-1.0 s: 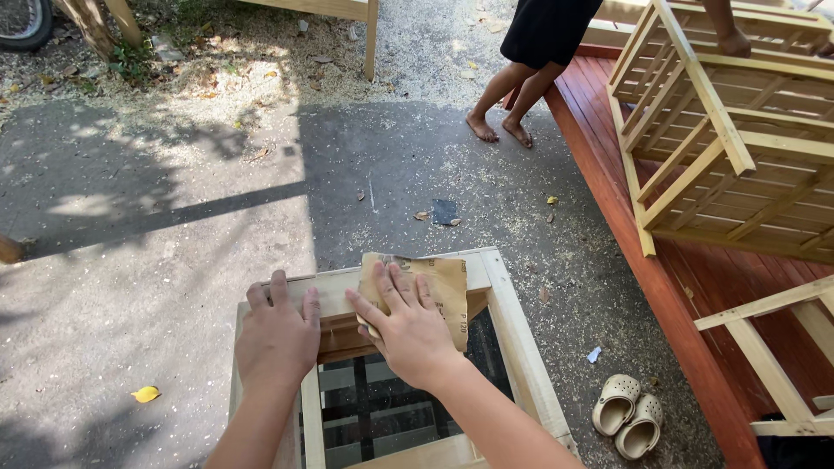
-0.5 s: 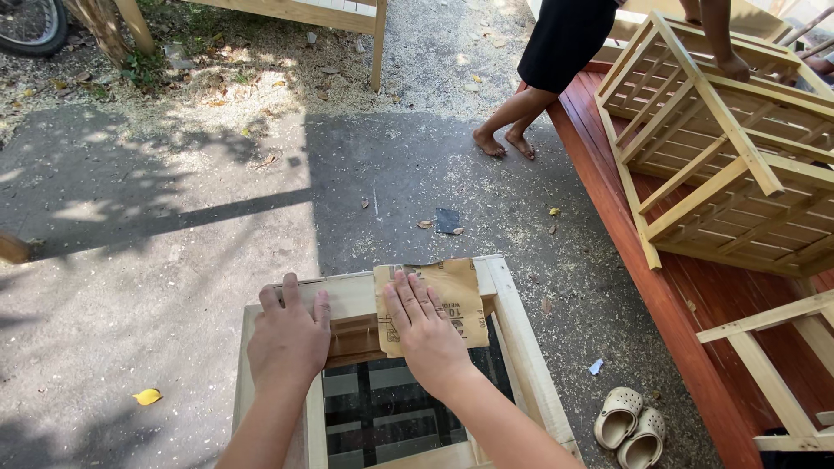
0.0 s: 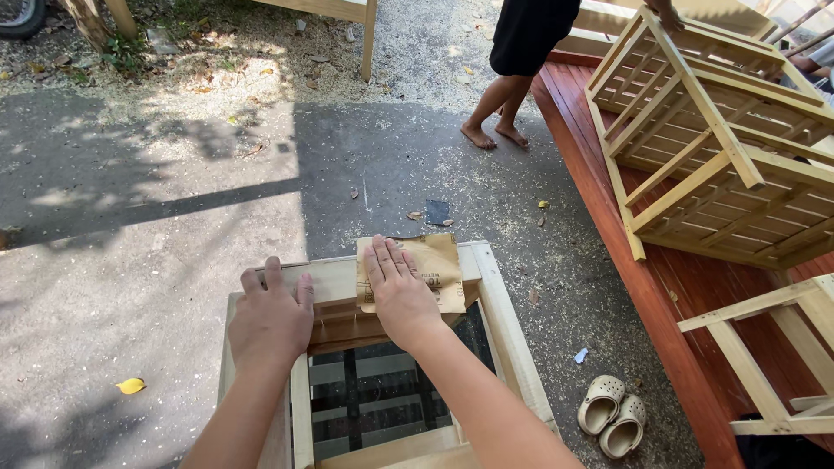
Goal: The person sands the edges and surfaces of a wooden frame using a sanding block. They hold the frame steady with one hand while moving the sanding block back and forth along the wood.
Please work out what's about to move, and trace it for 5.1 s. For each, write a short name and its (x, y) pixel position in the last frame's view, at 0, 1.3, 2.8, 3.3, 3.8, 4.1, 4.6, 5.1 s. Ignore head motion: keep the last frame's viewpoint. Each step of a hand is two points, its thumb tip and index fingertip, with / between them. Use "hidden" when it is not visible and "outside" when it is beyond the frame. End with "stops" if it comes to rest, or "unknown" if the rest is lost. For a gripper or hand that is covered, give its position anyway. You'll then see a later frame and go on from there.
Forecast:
brown sandpaper sheet: (412, 275) (374, 292) (422, 277) (414, 294) (409, 276) (413, 274) (427, 300) (416, 276)
right hand: (394, 303)/(379, 258) (351, 311)/(346, 262) (394, 298)/(386, 252) (382, 305)/(366, 260) (389, 305)/(373, 259) (393, 305)/(377, 259) stops

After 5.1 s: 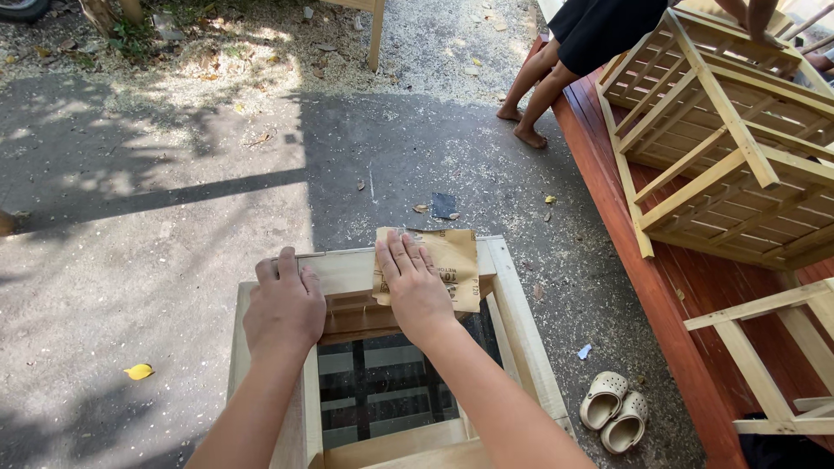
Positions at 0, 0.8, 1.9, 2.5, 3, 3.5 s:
brown sandpaper sheet: (427, 270) (460, 289) (288, 214) (366, 265) (330, 269) (282, 276)
left hand: (307, 269)/(286, 251) (308, 269)/(288, 250) (288, 268)/(271, 237) (421, 268)/(416, 237) (372, 272)/(367, 233) (318, 274)/(307, 242)
right hand: (406, 299)/(390, 252) (435, 296)/(420, 249) (454, 224)/(452, 193) (458, 244)/(462, 226) (459, 249)/(462, 234) (441, 255)/(451, 223)

